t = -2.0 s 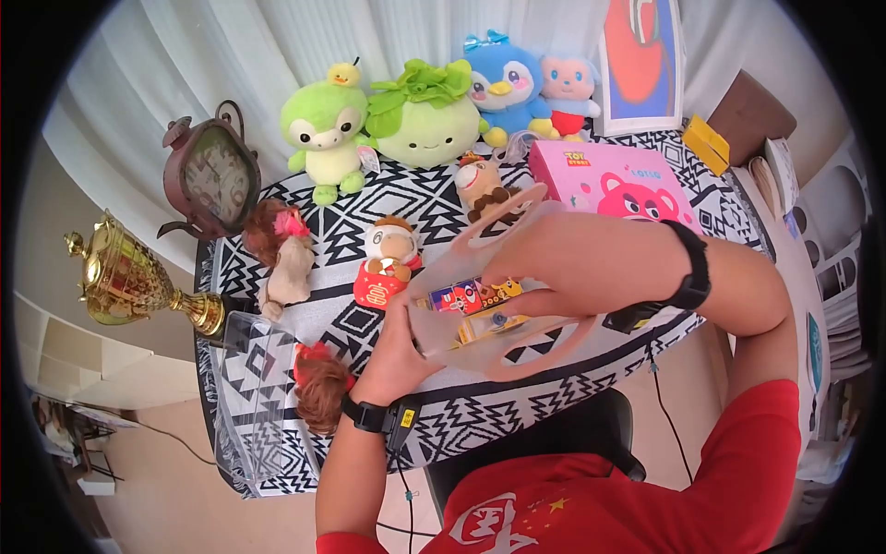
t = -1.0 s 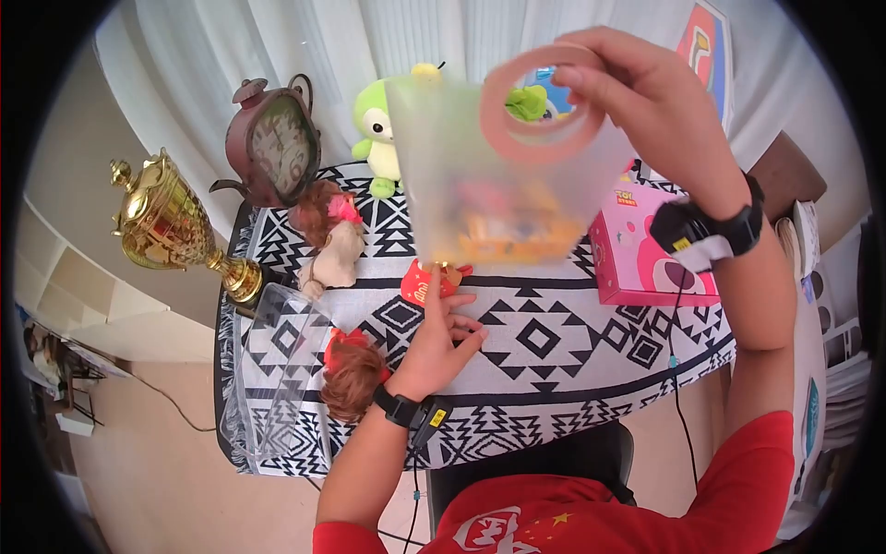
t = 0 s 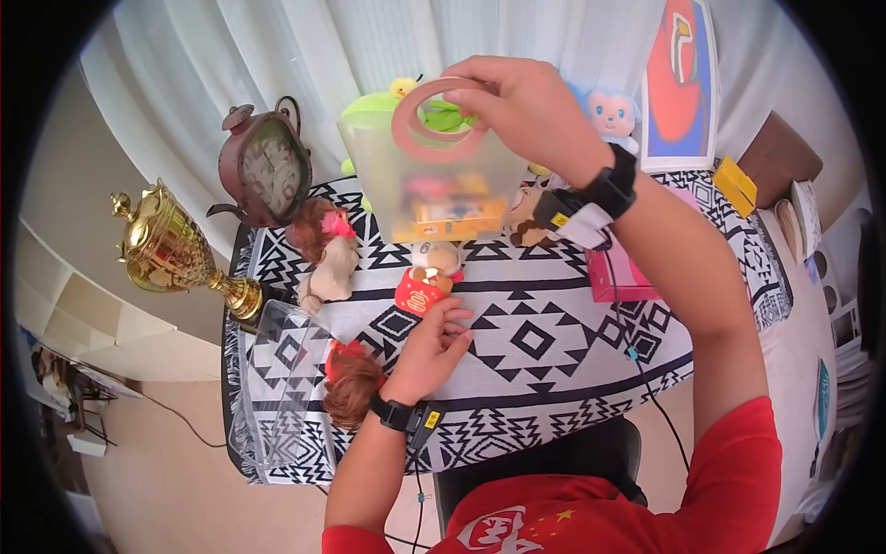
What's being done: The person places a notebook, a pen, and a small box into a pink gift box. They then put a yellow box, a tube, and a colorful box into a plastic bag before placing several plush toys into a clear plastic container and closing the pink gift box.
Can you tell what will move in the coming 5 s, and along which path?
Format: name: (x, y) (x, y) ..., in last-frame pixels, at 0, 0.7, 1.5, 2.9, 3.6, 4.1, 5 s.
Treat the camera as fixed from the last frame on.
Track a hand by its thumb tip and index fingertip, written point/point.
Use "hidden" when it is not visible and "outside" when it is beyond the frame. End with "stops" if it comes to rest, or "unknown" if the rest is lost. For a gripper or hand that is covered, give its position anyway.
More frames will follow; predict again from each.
translucent plastic bag with pink ring handles: (433, 169) (393, 186) stops
clear plastic container: (288, 388) (288, 388) (290, 393) (485, 313) stops
white and brown horse plush with red pouch: (429, 280) (429, 280) (441, 278) (548, 246) stops
beige horse plush with gold saddle: (331, 273) (331, 273) (331, 273) (335, 276) (382, 297) (417, 321) (413, 298)
brown-haired doll with red bow: (353, 384) (353, 384) (353, 384) (514, 342) (524, 300) (542, 281) (541, 289)
left hand: (470, 340)/(460, 299) (472, 341)/(459, 296) (314, 437)/(301, 425) (332, 311)/(320, 286) (380, 312)/(366, 277) (418, 341)/(402, 280) (413, 313)/(403, 278)
right hand: (455, 95)/(447, 87) (405, 142)/(399, 110) (440, 287)/(450, 245) (526, 359)/(525, 328) (528, 295)/(522, 283) (538, 284)/(529, 264) (550, 266)/(558, 244)

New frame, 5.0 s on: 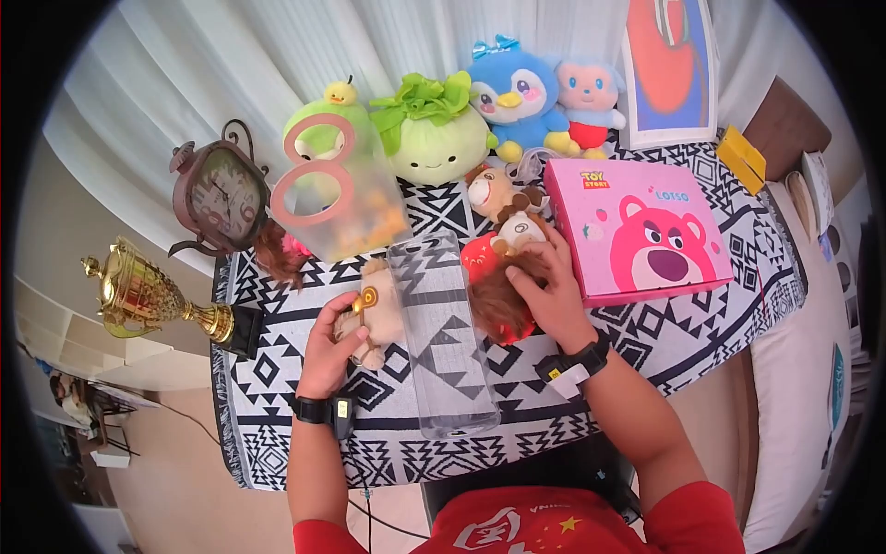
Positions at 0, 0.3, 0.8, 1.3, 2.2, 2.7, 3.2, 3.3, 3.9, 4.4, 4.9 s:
white and brown horse plush with red pouch: (505, 244) (511, 249) (507, 264) (508, 260) (443, 385) (438, 418) (433, 415) (431, 430) stops
brown horse plush with red hat: (498, 194) (498, 194) (498, 194) (498, 194) (498, 194) (498, 194) (498, 194) (498, 194) (489, 192) (395, 278) (437, 390)
right hand: (512, 273)/(520, 246) (549, 248)/(539, 223) (507, 290)/(511, 248) (514, 294)/(510, 243) (485, 424)/(481, 425) (467, 453)/(457, 441) (467, 479)/(447, 446) (475, 420)/(467, 395) (489, 217)/(482, 183) (436, 289)/(374, 223) (446, 382)/(421, 372)

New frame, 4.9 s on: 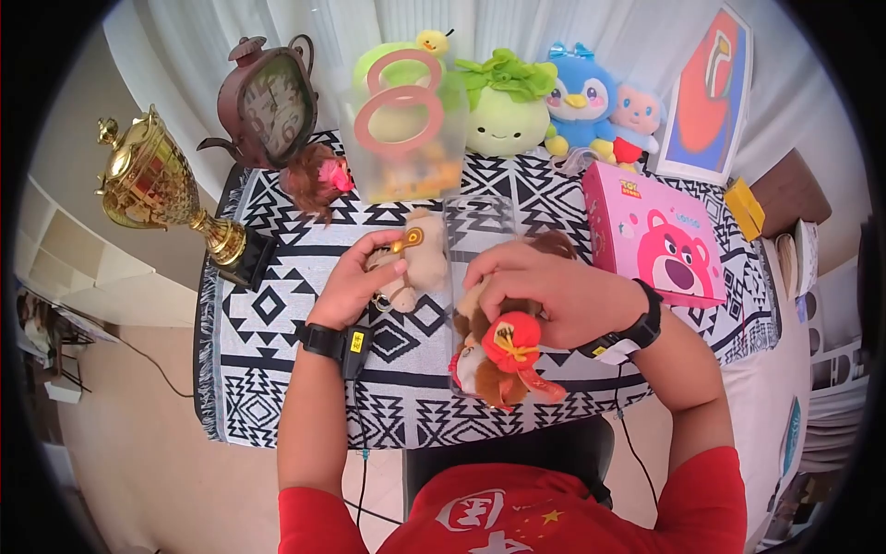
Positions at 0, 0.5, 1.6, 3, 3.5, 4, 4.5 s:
clear plastic container: (478, 256) (478, 256) (478, 256) (467, 313) (456, 318) (447, 332) (470, 331)
beige horse plush with gold saddle: (417, 256) (417, 254) (438, 257) (469, 265) stops
brown-haired doll with pink bow: (316, 179) (316, 179) (316, 179) (316, 179) (316, 179) (317, 188) (329, 219)
left hand: (405, 265)/(405, 236) (403, 263)/(400, 230) (417, 301)/(398, 222) (459, 310)/(447, 251) (458, 313)/(454, 247) stops
right hand: (513, 329)/(504, 312) (509, 351)/(486, 333) (475, 281)/(432, 210) (484, 256)/(462, 251) (339, 237)/(320, 238) (328, 220)/(308, 197) (355, 251)/(322, 196)

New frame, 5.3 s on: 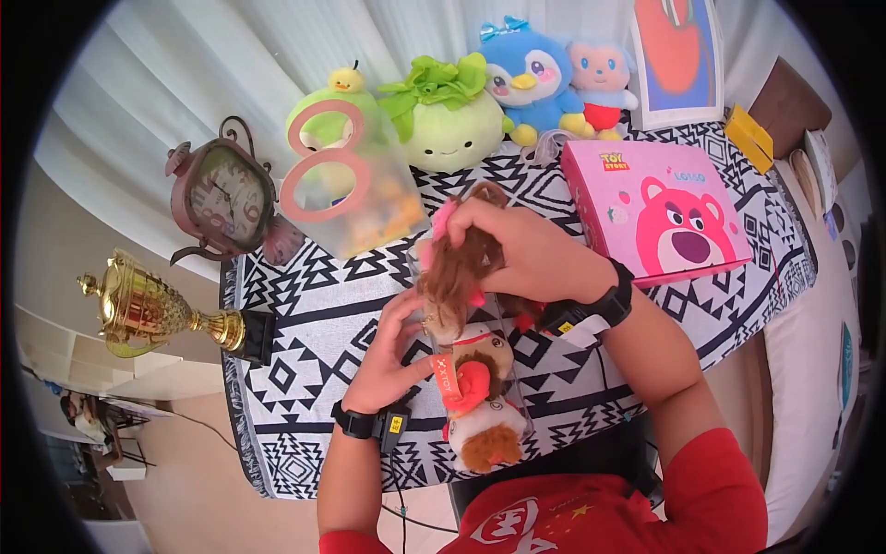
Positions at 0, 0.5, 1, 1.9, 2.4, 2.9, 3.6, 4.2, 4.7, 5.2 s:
clear plastic container: (468, 346) (468, 346) (466, 350) (466, 353) (470, 349) (466, 360) (322, 421) (319, 390) (327, 384) (327, 384)
white and brown horse plush with red pouch: (487, 436) (487, 436) (487, 436) (487, 436) (485, 435) (474, 444) (330, 467) (326, 437) stops
brown horse plush with red hat: (473, 371) (473, 371) (473, 371) (473, 371) (468, 375) (455, 388) (296, 428) (297, 398) (301, 391) (301, 391)
beige horse plush with gold saddle: (443, 316) (443, 316) (443, 316) (443, 316) (439, 302) (425, 322) hidden hidden hidden hidden
brown-haired doll with pink bow: (461, 256) (475, 256) (470, 256) (470, 256) (487, 242) (478, 250) (280, 326) (283, 296) (292, 282) (292, 282)
brown-haired doll with red bow: (522, 307) (522, 307) (528, 289) (486, 305) (487, 298) (466, 308) (292, 364) (292, 336) (296, 327) (296, 327)
pink Lotso gift box: (656, 209) (656, 209) (656, 209) (656, 209) (656, 209) (656, 209) (656, 209) (643, 207) (628, 221) (626, 223)
left hand: (442, 365)/(427, 300) (440, 363)/(423, 295) (440, 359)/(422, 298) (441, 359)/(423, 296) (443, 360)/(411, 286) (431, 400)/(422, 353) (358, 468)/(312, 455) (339, 454)/(323, 433) (319, 448)/(310, 416) (331, 458)/(290, 437)
right hand: (484, 283)/(460, 243) (511, 281)/(494, 253) (537, 322)/(512, 265) (490, 332)/(465, 292) (502, 332)/(494, 279) (486, 360)/(466, 315) (378, 437)/(363, 407) (734, 214)/(741, 212) (718, 232)/(711, 220) (734, 225)/(713, 221)

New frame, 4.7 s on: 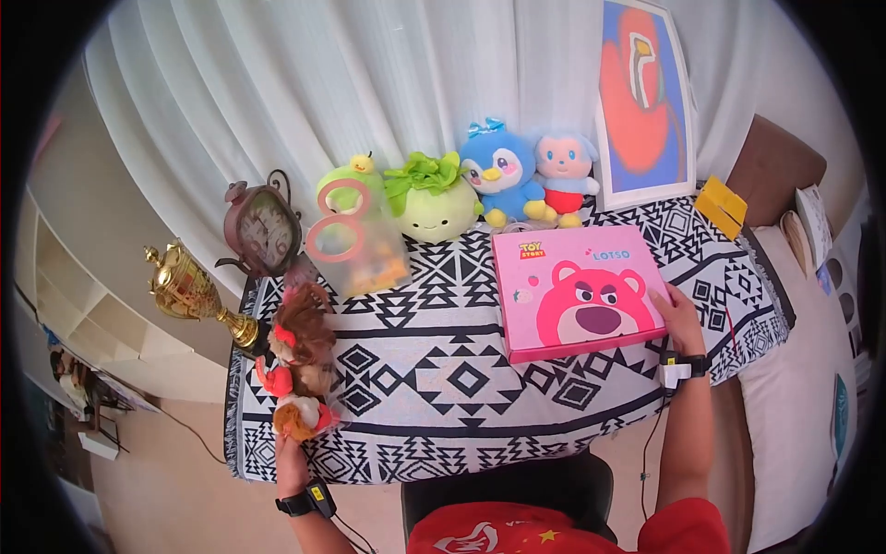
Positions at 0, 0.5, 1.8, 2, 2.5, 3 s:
pink Lotso gift box: (581, 291) (579, 292) (589, 290) (592, 281) (539, 288) (457, 331)
left hand: (294, 427)/(293, 407) (301, 437)/(274, 417) (545, 329)/(531, 285) (548, 328)/(533, 284) (471, 358)/(456, 309) (369, 375)/(375, 353)
right hand: (653, 294)/(653, 285) (672, 287)/(653, 286) (723, 300)/(730, 290) (698, 266)/(698, 273) (622, 309)/(623, 291) (524, 340)/(540, 316)

